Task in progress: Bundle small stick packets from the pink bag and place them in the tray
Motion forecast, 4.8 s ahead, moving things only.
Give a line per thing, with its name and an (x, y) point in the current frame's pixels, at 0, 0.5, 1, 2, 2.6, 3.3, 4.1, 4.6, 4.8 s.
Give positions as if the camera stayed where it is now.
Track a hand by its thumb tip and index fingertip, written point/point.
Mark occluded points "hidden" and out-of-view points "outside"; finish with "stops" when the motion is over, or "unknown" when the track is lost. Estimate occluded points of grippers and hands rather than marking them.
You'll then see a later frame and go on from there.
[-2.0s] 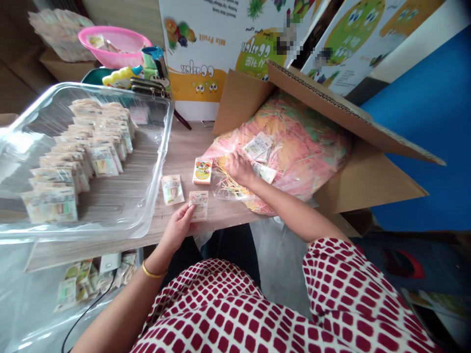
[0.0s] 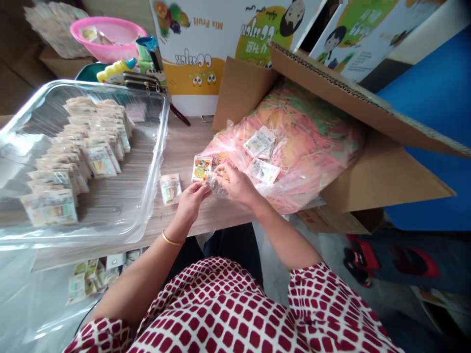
small clear printed packet: (210, 181) (224, 179) (227, 177) (228, 178) (226, 181) (227, 184) (225, 187) (223, 192) (217, 191)
bunch of thin colored sticks: (219, 175) (240, 165) (240, 167) (232, 173) (230, 172) (230, 177) (224, 186) (221, 191) (216, 190)
left hand: (212, 185)/(209, 185) (219, 181)/(221, 181) (220, 179)/(224, 178) (222, 180)/(226, 179) (221, 181)/(225, 180) (220, 182)/(224, 181) (223, 194)/(228, 185) (220, 196)/(224, 189) (219, 198)/(220, 188)
right hand: (216, 177)/(216, 173) (252, 143)/(234, 159) (240, 152)/(222, 168) (231, 153)/(215, 160) (232, 147)/(215, 160) (234, 156)/(212, 157) (235, 160)/(216, 163) (221, 179)/(214, 178) (215, 185)/(211, 181)

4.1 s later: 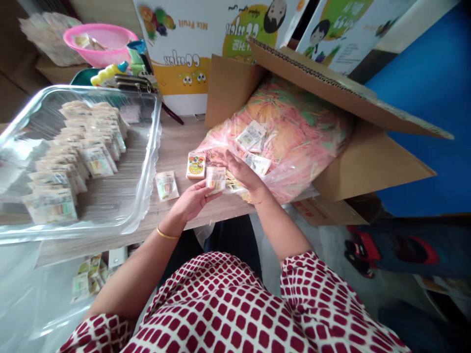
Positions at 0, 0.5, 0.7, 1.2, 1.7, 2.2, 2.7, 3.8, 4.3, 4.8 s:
small clear printed packet: (216, 178) (213, 183) (207, 182) (161, 185) stops
small clear printed packet: hidden hidden hidden (250, 133) (250, 133) (256, 129) (207, 191) (194, 189) (197, 178) (199, 175)
left hand: (215, 186)/(220, 178) (212, 188)/(216, 181) (211, 190)/(212, 181) (191, 212)/(186, 196) (192, 210)/(183, 193) (190, 207)/(188, 191) (206, 190)/(210, 189) (195, 187)/(198, 188) (198, 181)/(200, 183) (200, 179)/(201, 180)
right hand: (223, 152)/(206, 157) (212, 172)/(206, 172) (207, 177)/(203, 175) (162, 180)/(164, 181) (240, 135)/(238, 136) (276, 121)/(271, 126) (209, 185)/(210, 190) (219, 156)/(216, 157) (225, 148)/(222, 156) unknown

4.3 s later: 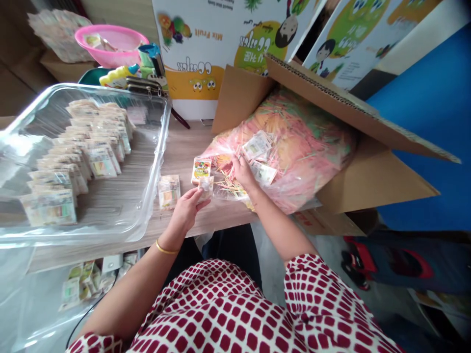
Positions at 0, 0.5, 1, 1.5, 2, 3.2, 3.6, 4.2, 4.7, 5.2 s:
small clear printed packet: (206, 185) (209, 183) (202, 185) (209, 184) (216, 187) (215, 186) (217, 185) (215, 191) (215, 194) (207, 193)
bunch of thin colored sticks: (233, 169) (229, 169) (226, 168) (215, 181) (233, 171) (225, 177) (224, 178) (216, 187) (215, 194) (207, 193)
left hand: (205, 188)/(206, 189) (207, 186)/(207, 187) (202, 188)/(204, 189) (208, 189)/(206, 189) (208, 190)/(212, 188) (208, 189)/(213, 187) (210, 189)/(215, 187) (210, 190)/(214, 189) (211, 196)/(216, 193) (207, 198)/(210, 197)

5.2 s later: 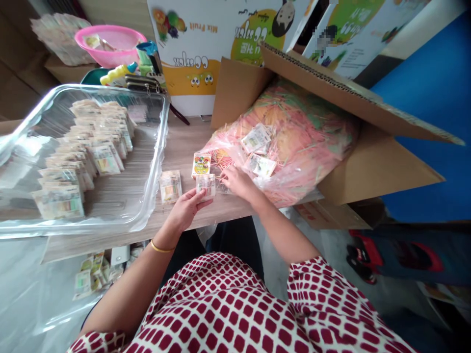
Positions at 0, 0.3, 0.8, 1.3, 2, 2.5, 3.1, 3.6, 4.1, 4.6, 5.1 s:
small clear printed packet: (206, 185) (206, 185) (211, 186) (211, 189) (195, 187) (170, 185) stops
small clear printed packet: hidden hidden hidden hidden (254, 137) (254, 137) (274, 131) (203, 199) (205, 196) (203, 191) (207, 183)
left hand: (206, 190)/(209, 190) (202, 188)/(207, 191) (211, 194)/(216, 189) (215, 199)/(216, 197) (196, 199)/(192, 191) (195, 209)/(184, 191) (198, 206)/(195, 188) (207, 197)/(209, 198) (201, 193)/(201, 196) (202, 186)/(199, 190) (207, 182)/(209, 181)
right hand: (225, 176)/(222, 176) (226, 169)/(224, 169) (218, 171)/(214, 168) (217, 178)/(209, 178) (195, 181)/(194, 183) (214, 156)/(212, 158) (281, 132)/(275, 135) (228, 175)/(222, 175) (230, 164)/(227, 161) (226, 154)/(223, 157) (225, 155)/(226, 162)

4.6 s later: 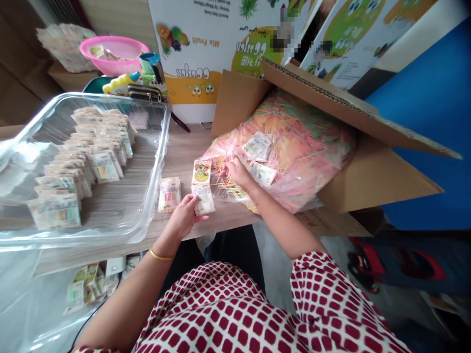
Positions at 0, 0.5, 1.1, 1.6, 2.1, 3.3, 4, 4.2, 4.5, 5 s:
small clear printed packet: (203, 200) (207, 192) (215, 188) (216, 189) (218, 186) (221, 183) (214, 190) (209, 185) (169, 192) (169, 193)
bunch of thin colored sticks: (230, 170) (231, 171) (226, 181) (223, 183) (222, 178) (226, 176) (215, 190) (209, 185) hidden hidden
left hand: (202, 195)/(199, 198) (207, 191)/(209, 189) (211, 190)/(210, 191) (209, 190)/(211, 189) (212, 190)/(215, 190) (222, 188)/(223, 186) (216, 195)/(219, 188) (199, 205)/(197, 194) (193, 227)/(189, 209) (192, 217)/(184, 202)
right hand: (226, 162)/(223, 165) (226, 163)/(226, 170) (220, 182)/(220, 178) (221, 175)/(222, 185) (232, 159)/(223, 179) (228, 159)/(217, 165) (214, 183)/(209, 180) (208, 180)/(205, 181) (176, 185)/(175, 186) (201, 179)/(203, 178)

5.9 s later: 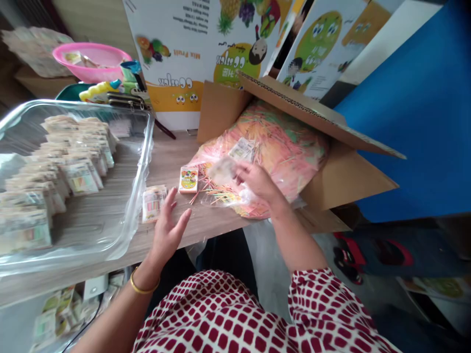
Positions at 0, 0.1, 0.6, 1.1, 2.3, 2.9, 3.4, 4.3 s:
small clear printed packet: (223, 171) (201, 206) (186, 217) (178, 208) (194, 189) (205, 187) (208, 189) (210, 188)
left hand: (190, 211)/(180, 190) (195, 212)/(193, 196) (188, 214)/(191, 214) (177, 208)/(182, 209) (194, 192)/(195, 192) (200, 190)/(204, 189) (203, 191)/(207, 192) (204, 189)/(209, 190)
right hand: (234, 170)/(233, 177) (213, 196)/(215, 203) (213, 176)/(208, 172) (216, 174)/(213, 172) unknown

